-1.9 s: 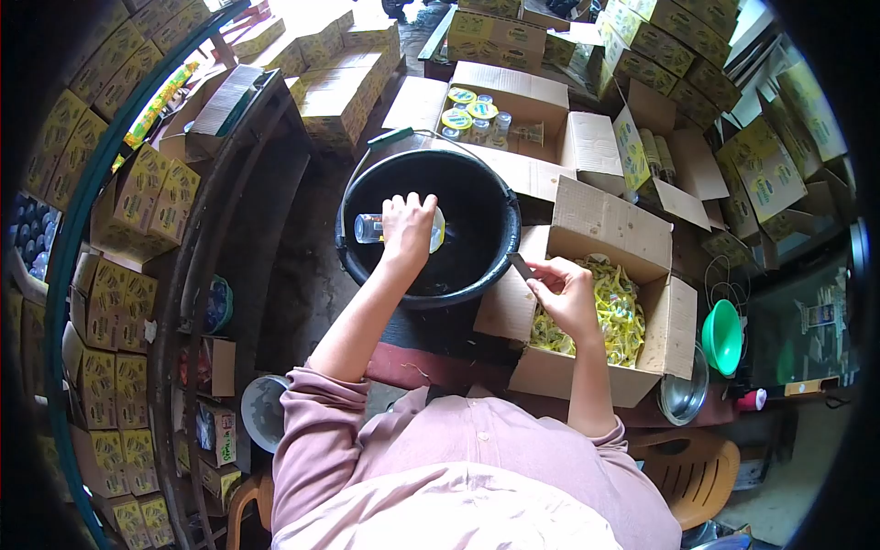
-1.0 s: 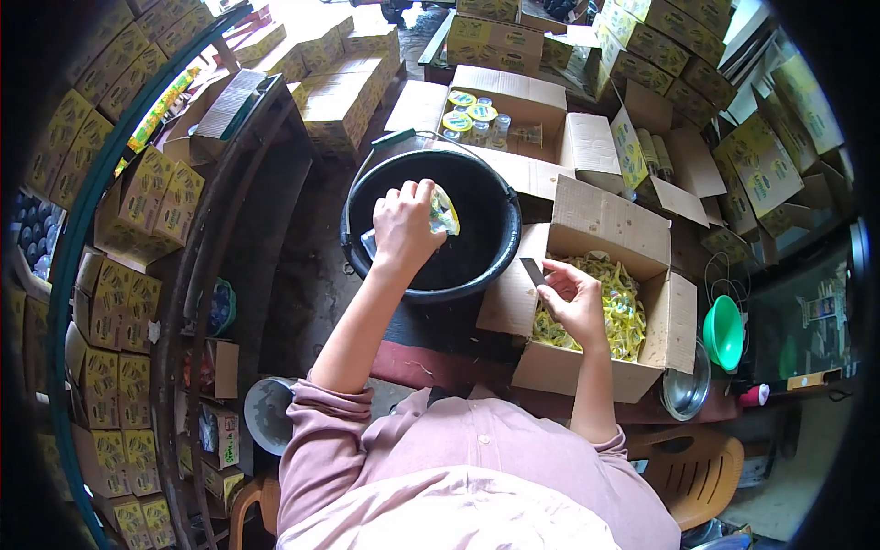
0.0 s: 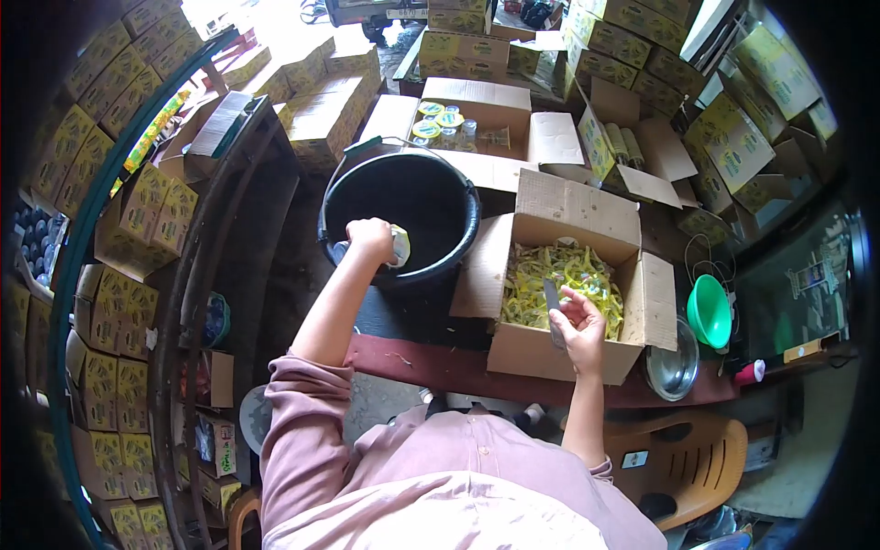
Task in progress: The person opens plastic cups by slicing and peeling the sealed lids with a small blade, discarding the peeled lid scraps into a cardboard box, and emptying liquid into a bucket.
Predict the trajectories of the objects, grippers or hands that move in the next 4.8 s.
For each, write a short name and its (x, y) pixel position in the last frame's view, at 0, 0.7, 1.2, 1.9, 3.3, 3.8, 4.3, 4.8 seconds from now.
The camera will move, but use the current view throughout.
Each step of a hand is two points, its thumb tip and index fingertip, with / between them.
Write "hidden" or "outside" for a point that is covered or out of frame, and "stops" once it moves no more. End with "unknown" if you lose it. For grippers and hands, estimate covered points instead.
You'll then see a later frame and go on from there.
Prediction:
clear plastic cup with yellow rim: (377, 247) (396, 220) (392, 247) (558, 247) (590, 273) (589, 271) (600, 284) (608, 291)
small metal blade: (553, 302) (626, 298) (631, 290) (620, 253) (608, 265) (608, 265) (615, 264) (625, 254)
left hand: (396, 269)/(377, 242) (419, 233)/(397, 191) (416, 264)/(393, 236) (574, 270)/(551, 227) (601, 290)/(587, 248) (601, 290)/(586, 251) (609, 308)/(611, 273) (612, 314)/(623, 281)
right hand: (552, 316)/(563, 291) (624, 316)/(634, 293) (630, 306)/(639, 282) (620, 271)/(626, 251) (623, 274)/(625, 266) (625, 270)/(627, 263) (624, 268)/(629, 257) (626, 264)/(633, 249)

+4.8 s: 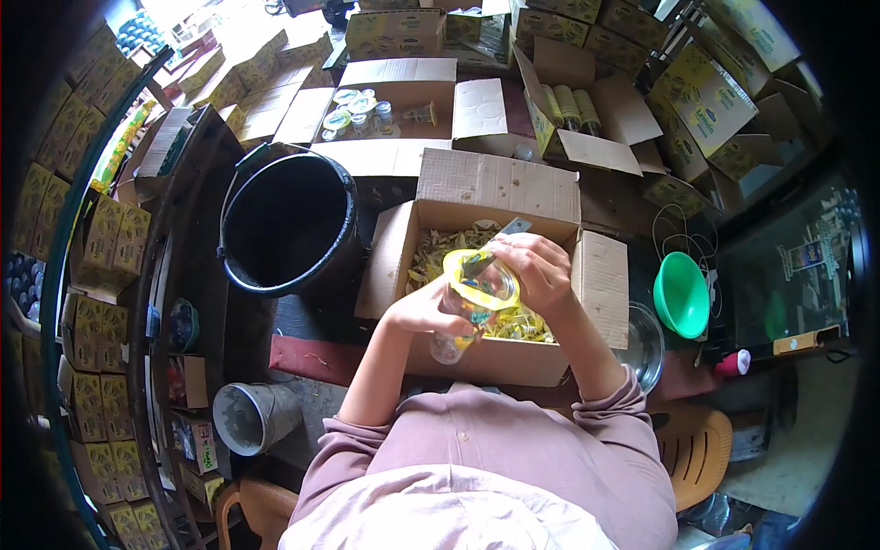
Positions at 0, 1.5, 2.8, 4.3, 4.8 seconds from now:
clear plastic cup with yellow rim: (467, 302) (473, 322) (490, 316) (449, 265) (436, 259)
small metal blade: (491, 252) (496, 272) (503, 277) (520, 284) (511, 286)
left hand: (468, 333)/(497, 286) (457, 337)/(508, 334) (495, 340)/(510, 293) (445, 275)/(451, 241) (442, 268)/(434, 235)
right hand: (498, 264)/(498, 246) (502, 282)/(496, 266) (507, 286)/(502, 261) (542, 294)/(531, 284) (533, 295)/(524, 287)

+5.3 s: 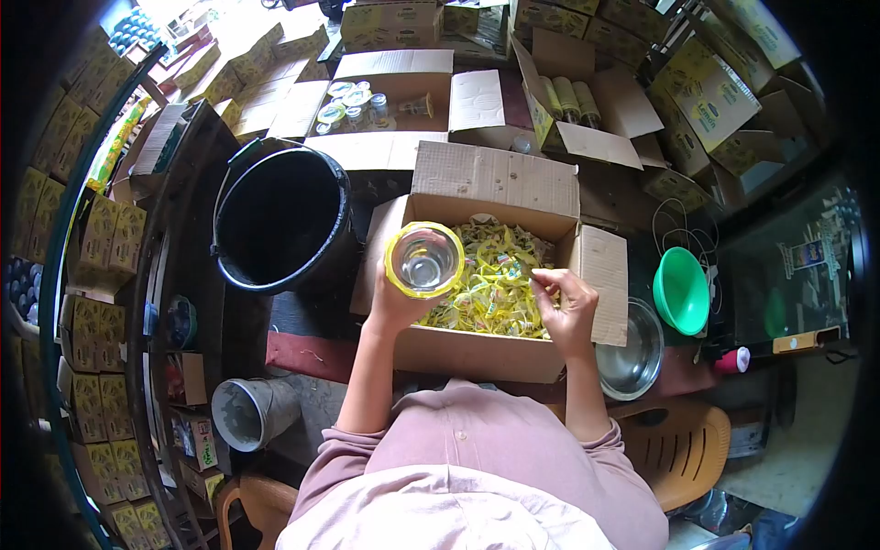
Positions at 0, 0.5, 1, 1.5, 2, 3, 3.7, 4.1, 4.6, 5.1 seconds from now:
clear plastic cup with yellow rim: (422, 263) (300, 225) (289, 218) (291, 218) (385, 242) (406, 270) (422, 255) (431, 266) stops
small metal blade: (540, 280) (507, 271) (513, 280) (514, 285) (508, 285) (468, 287) (473, 259) (477, 245) (483, 256) (483, 251)
left hand: (451, 278)/(430, 238) (272, 221)/(285, 201) (275, 225)/(281, 210) (261, 220)/(274, 206) (421, 253)/(362, 232) (446, 277)/(375, 246) (459, 284)/(406, 225) (472, 291)/(410, 236) stops
right hand: (537, 284)/(537, 274) (511, 286)/(516, 280) (515, 296)/(521, 289) (518, 302)/(522, 297) (508, 301)/(513, 292) (491, 290)/(486, 286) (473, 267)/(481, 256) (475, 263)/(483, 254) (479, 274)/(486, 266) (481, 273)/(488, 257)

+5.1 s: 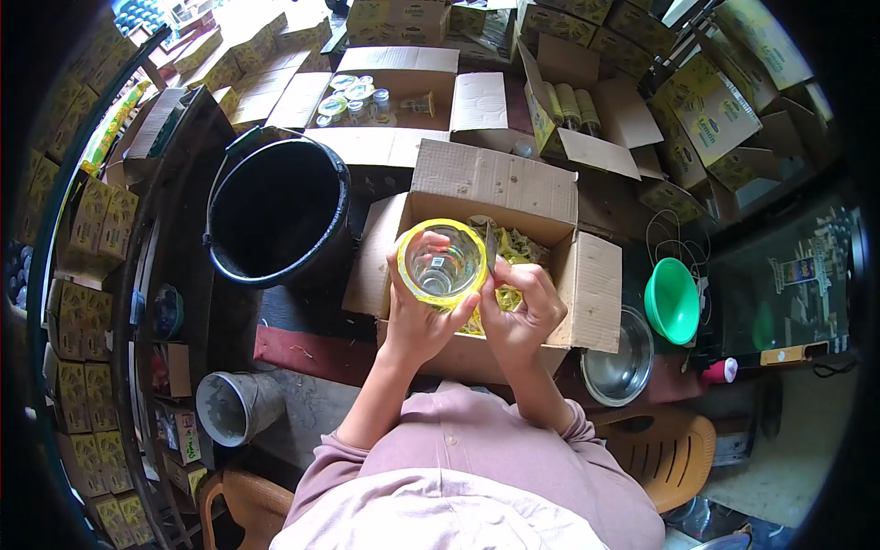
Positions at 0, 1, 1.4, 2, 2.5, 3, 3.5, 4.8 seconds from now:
clear plastic cup with yellow rim: (441, 265) (448, 280) (451, 282) (451, 277) (452, 273) (457, 273) (465, 275) (462, 264)
small metal blade: (491, 253) (497, 260) (497, 259) (494, 259) (485, 268) (480, 267) (478, 271) (516, 272)
left hand: (481, 294)/(424, 234) (474, 313)/(442, 243) (472, 321)/(452, 245) (473, 317)/(451, 238) (478, 307)/(454, 233) (462, 303)/(456, 238) (469, 310)/(468, 243) (484, 293)/(466, 240)
right hand: (487, 275)/(496, 259) (493, 279)/(501, 267) (497, 277)/(503, 263) (512, 273)/(510, 262) (517, 290)/(511, 271) (510, 288)/(502, 273) (507, 290)/(498, 275) (511, 284)/(522, 277)

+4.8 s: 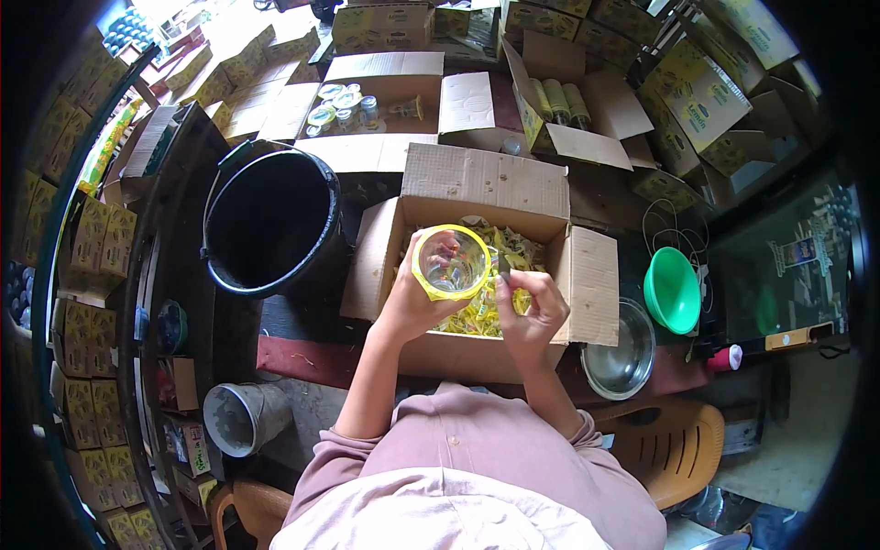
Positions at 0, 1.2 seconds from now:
clear plastic cup with yellow rim: (450, 264) (456, 285)
left hand: (473, 292)/(452, 240) (474, 314)/(463, 262)

